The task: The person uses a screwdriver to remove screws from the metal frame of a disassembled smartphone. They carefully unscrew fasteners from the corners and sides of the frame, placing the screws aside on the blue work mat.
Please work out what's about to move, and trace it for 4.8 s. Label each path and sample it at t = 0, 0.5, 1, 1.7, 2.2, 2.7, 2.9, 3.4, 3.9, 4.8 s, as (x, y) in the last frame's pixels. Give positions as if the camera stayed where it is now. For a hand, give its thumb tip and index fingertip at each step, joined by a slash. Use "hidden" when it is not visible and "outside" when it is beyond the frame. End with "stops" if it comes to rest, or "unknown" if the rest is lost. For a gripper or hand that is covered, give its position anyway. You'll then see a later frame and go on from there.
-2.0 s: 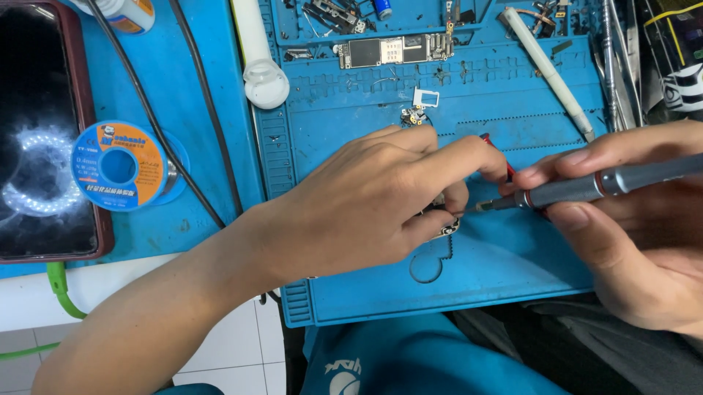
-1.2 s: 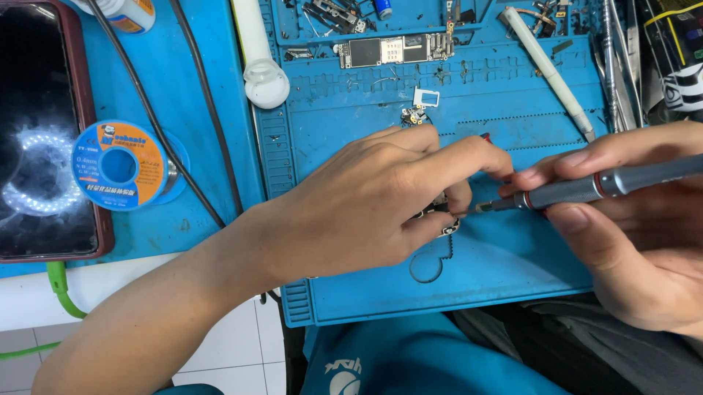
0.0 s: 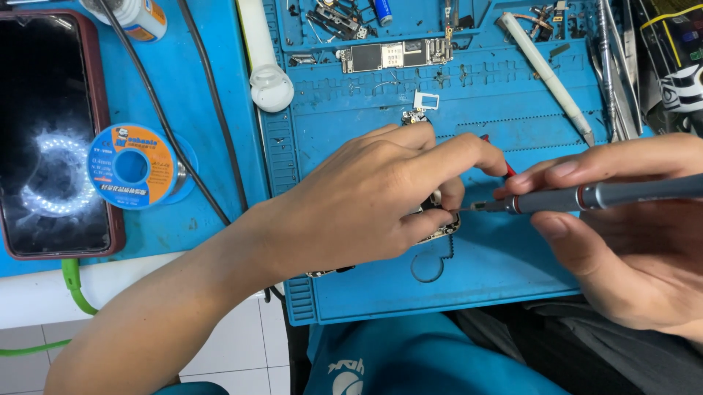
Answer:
gray precision screwdriver: (588, 196) (588, 196) (584, 198) (583, 200) (600, 192) (613, 196) (613, 197) (618, 200) (609, 197) (578, 185)
left hand: (444, 210)/(496, 180) (441, 209)/(496, 178) (442, 208)/(494, 179) (444, 214)/(497, 177) (449, 210)/(504, 174) (448, 213)/(508, 171) (452, 213)/(510, 170) (456, 214)/(510, 168) (456, 215)/(510, 170) (443, 217)/(440, 154)
right hand: (549, 210)/(555, 171) (548, 210)/(554, 171) (539, 212)/(553, 173) (537, 216)/(553, 176) (538, 213)/(572, 167) (548, 208)/outside (549, 210)/outside (550, 213)/outside (540, 212)/(666, 162) (523, 210)/(662, 159)

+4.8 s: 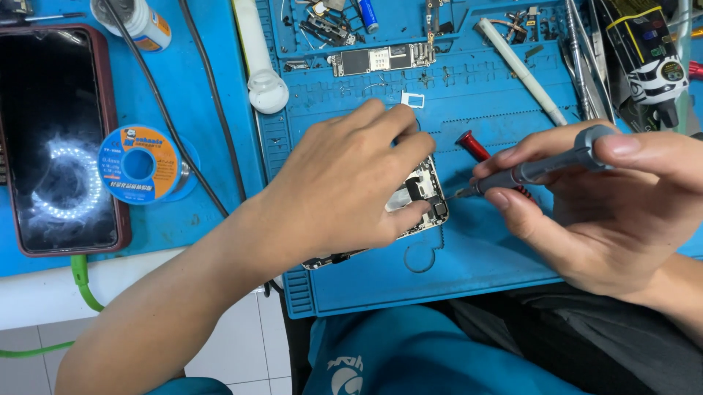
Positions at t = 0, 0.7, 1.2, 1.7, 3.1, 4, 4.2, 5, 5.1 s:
gray precision screwdriver: (543, 168) (531, 183) (558, 175) (562, 176) (558, 181) (555, 196) (561, 219) (562, 230) (562, 230)
left hand: (428, 208)/(422, 149) (428, 214)/(422, 149) (435, 211)/(437, 201) (436, 206)/(436, 204) (432, 209)/(433, 205) (426, 231)/(412, 156) (426, 233)/(414, 158) (438, 212)/(429, 156) (440, 211)/(430, 156)
right hand: (499, 197)/(605, 136) (487, 206)/(553, 165) (512, 198)/(528, 164) (514, 198)/(559, 152) (506, 204)/(605, 155) (511, 211)/(565, 164) (509, 228)/(520, 195) (517, 236)/(525, 203) (517, 237)/(526, 203)

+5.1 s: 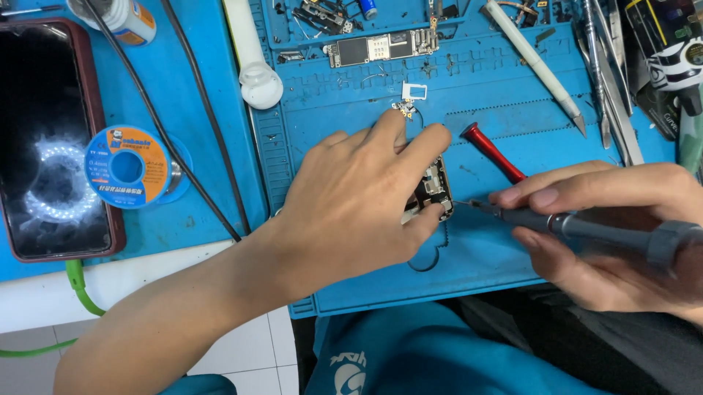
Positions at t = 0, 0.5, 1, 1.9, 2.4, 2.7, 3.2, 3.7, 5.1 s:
gray precision screwdriver: (576, 227) (567, 222) (555, 232) (532, 271) (525, 270) (537, 251) (541, 239) (538, 235) (518, 238)
left hand: (444, 207)/(434, 148) (448, 201)/(445, 143) (448, 202)/(447, 142) (446, 204)/(447, 137) (446, 205)/(447, 137) (447, 206)/(441, 142) stops
right hand: (526, 234)/(537, 198) (520, 230)/(529, 192) (523, 248)/(515, 203) (569, 313)/(493, 228) (554, 322)/(495, 244) (565, 296)/(516, 228) (537, 271)/(509, 213) (532, 265)/(488, 211) (535, 259)/(481, 203)

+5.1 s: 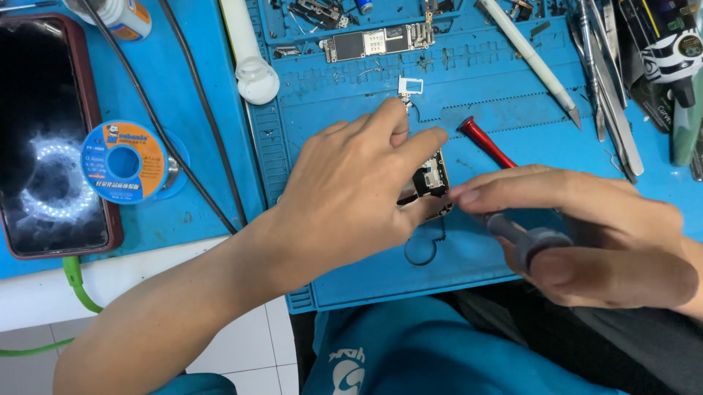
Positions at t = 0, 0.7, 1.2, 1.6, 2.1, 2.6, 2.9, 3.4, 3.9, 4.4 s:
gray precision screwdriver: (510, 230) (514, 220) (481, 234) (492, 229) (505, 224) (526, 168) (552, 143) (556, 174) (551, 117) (547, 112)
left hand: (445, 203)/(437, 137) (439, 205)/(438, 135) (452, 201)/(445, 140) (448, 202)/(444, 139) (455, 204)/(444, 133) (447, 207)/(437, 162) (443, 196)/(435, 199) (446, 198)/(435, 197) (447, 188)/(437, 205) (449, 201)/(438, 198)
right hand: (526, 251)/(473, 196) (493, 229)/(479, 198) (502, 277)/(479, 195) (506, 265)/(464, 206) (526, 256)/(480, 191) (508, 191)/(568, 153) (521, 170)/(527, 135) (528, 189)/(616, 151) (534, 145)/(619, 60) (538, 137)/(612, 46)

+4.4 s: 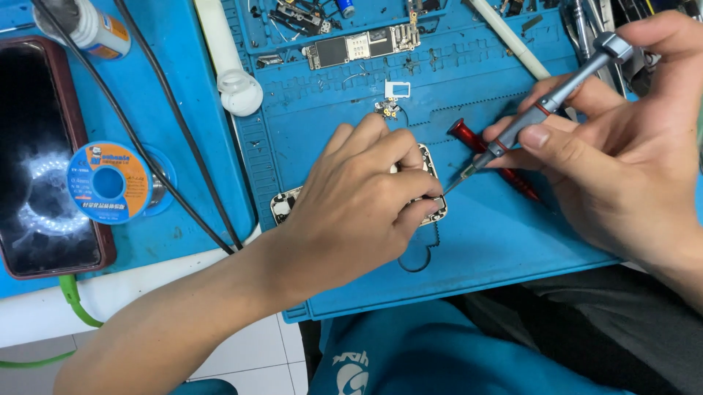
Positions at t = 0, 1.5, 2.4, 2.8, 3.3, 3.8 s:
gray precision screwdriver: (542, 110) (551, 140) (547, 122) (552, 120) (561, 115) (581, 97)
left hand: (442, 204)/(431, 202) (437, 205)/(426, 199) (438, 202)/(431, 207) (439, 205)/(429, 200) (442, 203)/(437, 181) (368, 110)/(364, 108)
right hand: (534, 135)/(608, 38) (522, 166)/(566, 109) (528, 148)/(621, 75) (533, 144)/(625, 75) (540, 140)/(639, 53) (559, 122)/(565, 81)

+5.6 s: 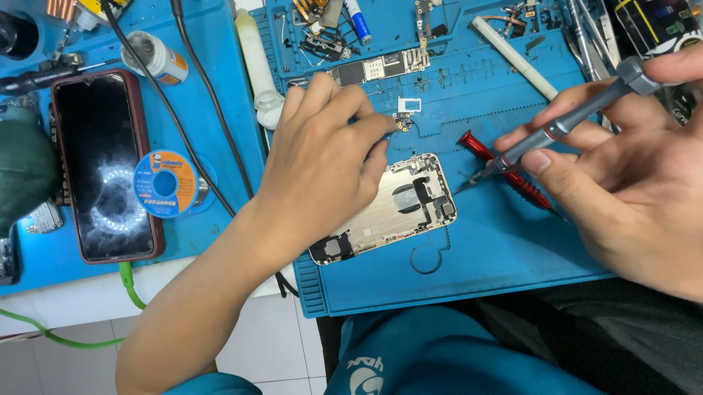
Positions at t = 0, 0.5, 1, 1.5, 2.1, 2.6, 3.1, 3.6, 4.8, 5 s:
gray precision screwdriver: (558, 127) (558, 127) (557, 129) (556, 132) (556, 135) (557, 136) (552, 137) (552, 138) (577, 154) (555, 108)
left hand: (385, 140)/(392, 125) (383, 137)/(398, 124) (385, 139)/(398, 126) (390, 137)/(393, 129) (389, 137)/(395, 130) (388, 138)/(392, 131) (391, 131)/(387, 132) (388, 134)/(384, 133) (386, 133)/(381, 137) (383, 134)/(378, 138)
right hand: (542, 152)/(621, 69) (542, 152)/(620, 69) (540, 156)/(625, 75) (536, 160)/(624, 78) (535, 161)/(629, 84) (537, 161)/(630, 82) (533, 163)/(620, 82) (534, 162)/(611, 79) (542, 178)/(566, 131) (531, 133)/(578, 76)

